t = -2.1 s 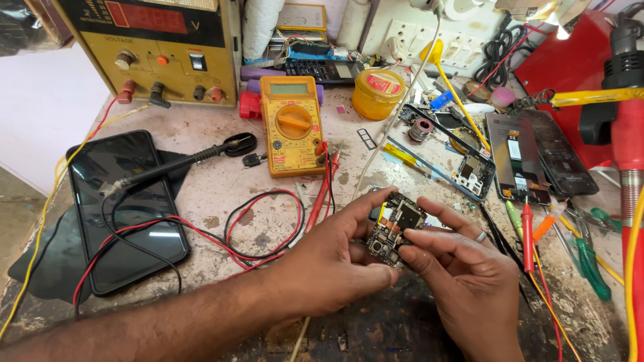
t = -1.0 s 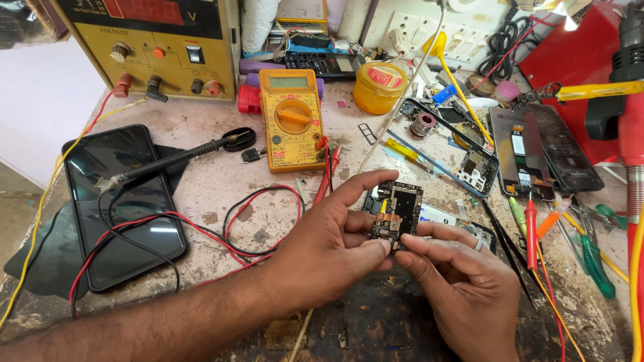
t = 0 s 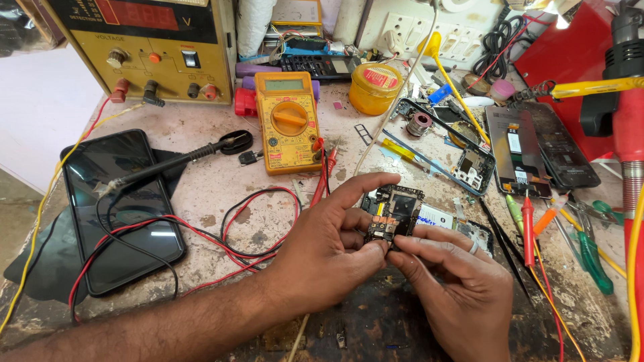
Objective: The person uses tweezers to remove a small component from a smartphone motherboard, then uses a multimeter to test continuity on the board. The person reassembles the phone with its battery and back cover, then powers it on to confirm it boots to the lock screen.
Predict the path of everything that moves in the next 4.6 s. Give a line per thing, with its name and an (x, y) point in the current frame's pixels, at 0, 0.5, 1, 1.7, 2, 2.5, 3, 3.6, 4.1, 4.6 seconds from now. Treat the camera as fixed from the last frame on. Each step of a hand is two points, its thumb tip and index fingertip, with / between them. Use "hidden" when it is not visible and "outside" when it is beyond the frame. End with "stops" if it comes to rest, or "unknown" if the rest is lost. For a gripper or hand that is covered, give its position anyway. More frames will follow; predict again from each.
small black phone motherboard: (393, 214) (401, 219) (409, 223) (430, 237) (428, 240) (422, 223) (415, 229) (429, 243) (423, 238) (413, 245)
left hand: (379, 249)/(392, 180) (386, 253)/(400, 179) (396, 259)/(413, 173) (402, 257)/(403, 170) (401, 257)/(414, 204) (400, 254)/(411, 220) (388, 244)/(408, 215) (396, 259)/(412, 212) (391, 251)/(397, 193) (383, 252)/(367, 219)
right hand: (398, 260)/(404, 239) (410, 260)/(418, 245) (416, 260)/(428, 251) (425, 269)/(448, 272) (420, 271)/(441, 275) (415, 267)/(438, 266) (398, 272)/(423, 278) (443, 251)/(473, 226) (433, 250)/(458, 217) (423, 254)/(442, 221)

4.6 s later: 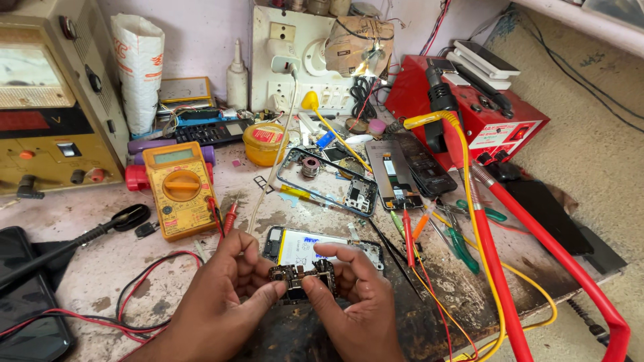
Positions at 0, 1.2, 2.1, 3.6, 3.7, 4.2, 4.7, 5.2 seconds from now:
small black phone motherboard: (302, 278) (304, 296) (302, 300) (303, 303) (299, 301) (370, 263) (369, 265) (364, 268)
open phone chassis with handwritten white battery: (316, 249) (316, 249) (316, 249) (316, 249) (316, 249) (316, 249) (317, 266) (314, 269)
left hand: (281, 291)/(260, 266) (282, 312)/(274, 246) (276, 323)/(281, 247) (279, 323)/(297, 266) (278, 324)/(296, 267) (277, 315)/(281, 265) (271, 307)/(261, 250) (272, 308)/(262, 269)
right hand: (308, 283)/(319, 251) (304, 324)/(313, 268) (308, 327)/(320, 269) (330, 308)/(326, 283) (330, 308)/(325, 288) (387, 270)/(387, 260) (383, 275)/(385, 264) (378, 279)/(378, 268)

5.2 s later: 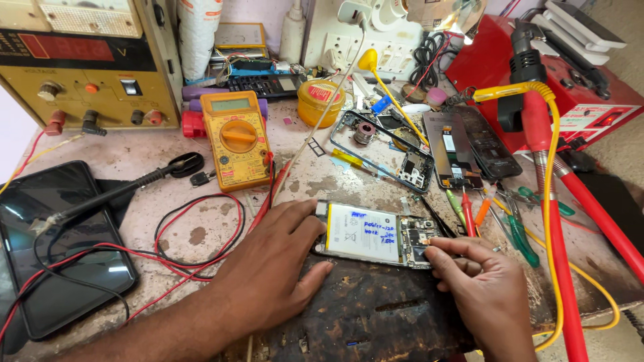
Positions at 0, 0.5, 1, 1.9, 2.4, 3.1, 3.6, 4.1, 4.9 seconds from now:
small black phone motherboard: (418, 241) (418, 239) (415, 241) (412, 234) (416, 241) (421, 250) (394, 216) (365, 181) (344, 137)
open phone chassis with handwritten white battery: (370, 235) (368, 238) (366, 237) (371, 233) (380, 226) (371, 241) (375, 240) (354, 232) (334, 188)
left hand: (327, 268)/(319, 228) (325, 265)/(317, 229) (330, 270)/(308, 175) (329, 254)/(329, 202) (309, 220)/(311, 207) (300, 233)/(316, 221) (319, 257)/(329, 242) (340, 304)/(344, 291) (330, 243)/(320, 233)
right hand: (433, 254)/(432, 243) (423, 253)/(427, 244) (434, 253)/(429, 237) (400, 272)/(407, 225) (425, 243)/(424, 229) (414, 281)/(415, 246) (414, 253)/(412, 231) (375, 222)/(359, 196) (459, 171)/(484, 163)

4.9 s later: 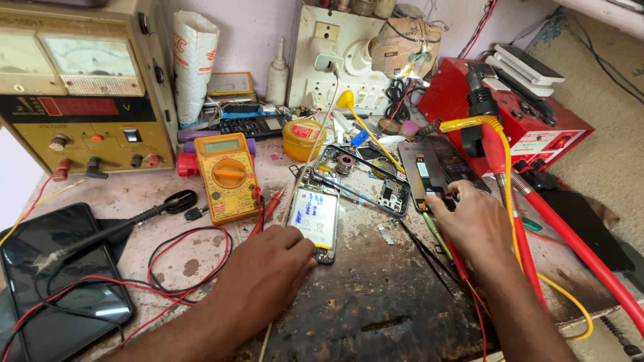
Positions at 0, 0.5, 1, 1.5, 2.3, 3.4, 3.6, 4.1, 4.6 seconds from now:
open phone chassis with handwritten white battery: (315, 218) (314, 213) (311, 208) stops
phone display panel with flex cable: (424, 174) (427, 165) (422, 170) (424, 170) (431, 170) (422, 168) (414, 157) (368, 180) (379, 168)
blue hollow phone frame: (362, 180) (362, 180) (362, 180) (362, 180) (362, 180) (362, 180) (362, 180) (368, 174) (376, 171)
left hand: (313, 268)/(303, 260) (310, 261)/(303, 254) (312, 261)/(301, 253) (311, 260)/(306, 250) (309, 269)/(313, 246) (309, 273)/(314, 243) (307, 272)/(310, 240) (287, 271)/(296, 247) (295, 263)/(287, 226)
right hand: (428, 197)/(451, 189) (427, 197)/(447, 183) (431, 189)/(443, 184) (430, 198)/(449, 184) (370, 256)/(374, 247) (409, 203)/(439, 184) (412, 199)/(432, 172) (389, 218)/(395, 185) (385, 204)/(411, 188)

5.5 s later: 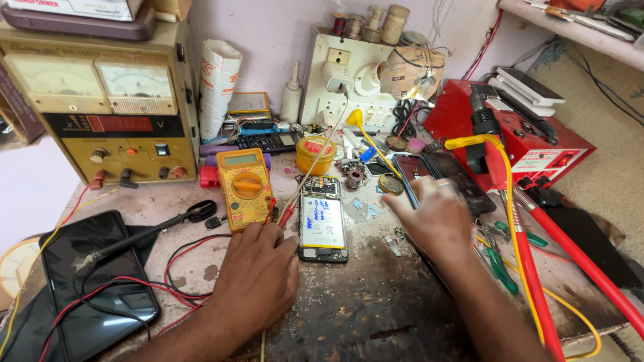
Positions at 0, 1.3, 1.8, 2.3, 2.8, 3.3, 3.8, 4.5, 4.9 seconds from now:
small black phone motherboard: (321, 187) (408, 162) stops
open phone chassis with handwritten white battery: (322, 220) (417, 182) stops
blue hollow phone frame: (406, 183) (407, 188) (414, 197) stops
dark smartphone: (461, 181) (461, 181) (461, 181) (461, 181) (457, 180) (457, 182) (454, 186) (407, 217) (356, 225)
black tweezers: (434, 267) (434, 267) (423, 251) (440, 263) stops
left hand: (294, 265)/(294, 245) (292, 267)/(286, 237) (302, 270)/(293, 235) (309, 266)/(299, 235) (329, 282)/(328, 260) (352, 289)/(348, 265) (355, 283)/(353, 259) (359, 244)/(340, 213) (366, 245)/(360, 223)
right hand: (378, 202)/(412, 189) (409, 201)/(432, 184) (424, 259)/(434, 255) (470, 220)/(479, 198) (454, 213)/(470, 191) (448, 206)/(464, 194) (457, 200)/(469, 192) (423, 257)/(452, 235) (352, 300)/(380, 259)

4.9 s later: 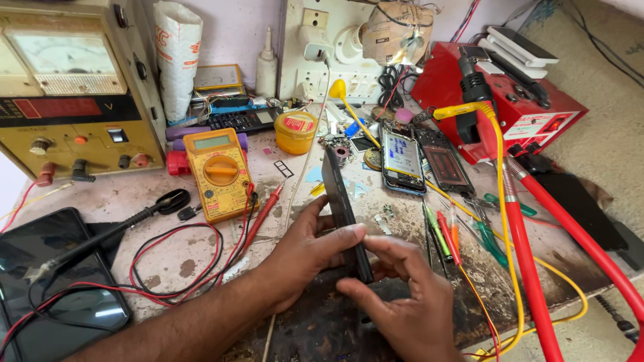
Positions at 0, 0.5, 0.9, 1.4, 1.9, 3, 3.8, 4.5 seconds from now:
dark smartphone: (345, 213) (341, 210) (336, 209) (339, 209) (340, 211) (339, 221) (316, 222) (314, 219)
black phone back cover: (351, 213) (350, 213) (349, 214) (350, 214) (347, 214) (363, 218) (374, 226) (368, 218)
left hand: (358, 226)/(350, 200) (356, 222)/(348, 205) (363, 230)/(352, 209) (356, 228)/(349, 205) (350, 225)/(332, 187) (340, 231)/(349, 209) (313, 230)/(328, 210) (319, 240)/(334, 211)
right hand: (344, 284)/(372, 239) (376, 277)/(377, 237) (375, 281)/(383, 244) (370, 286)/(378, 232) (363, 291)/(369, 226) (375, 290)/(395, 233) (406, 266)/(416, 248) (362, 263)/(365, 260)

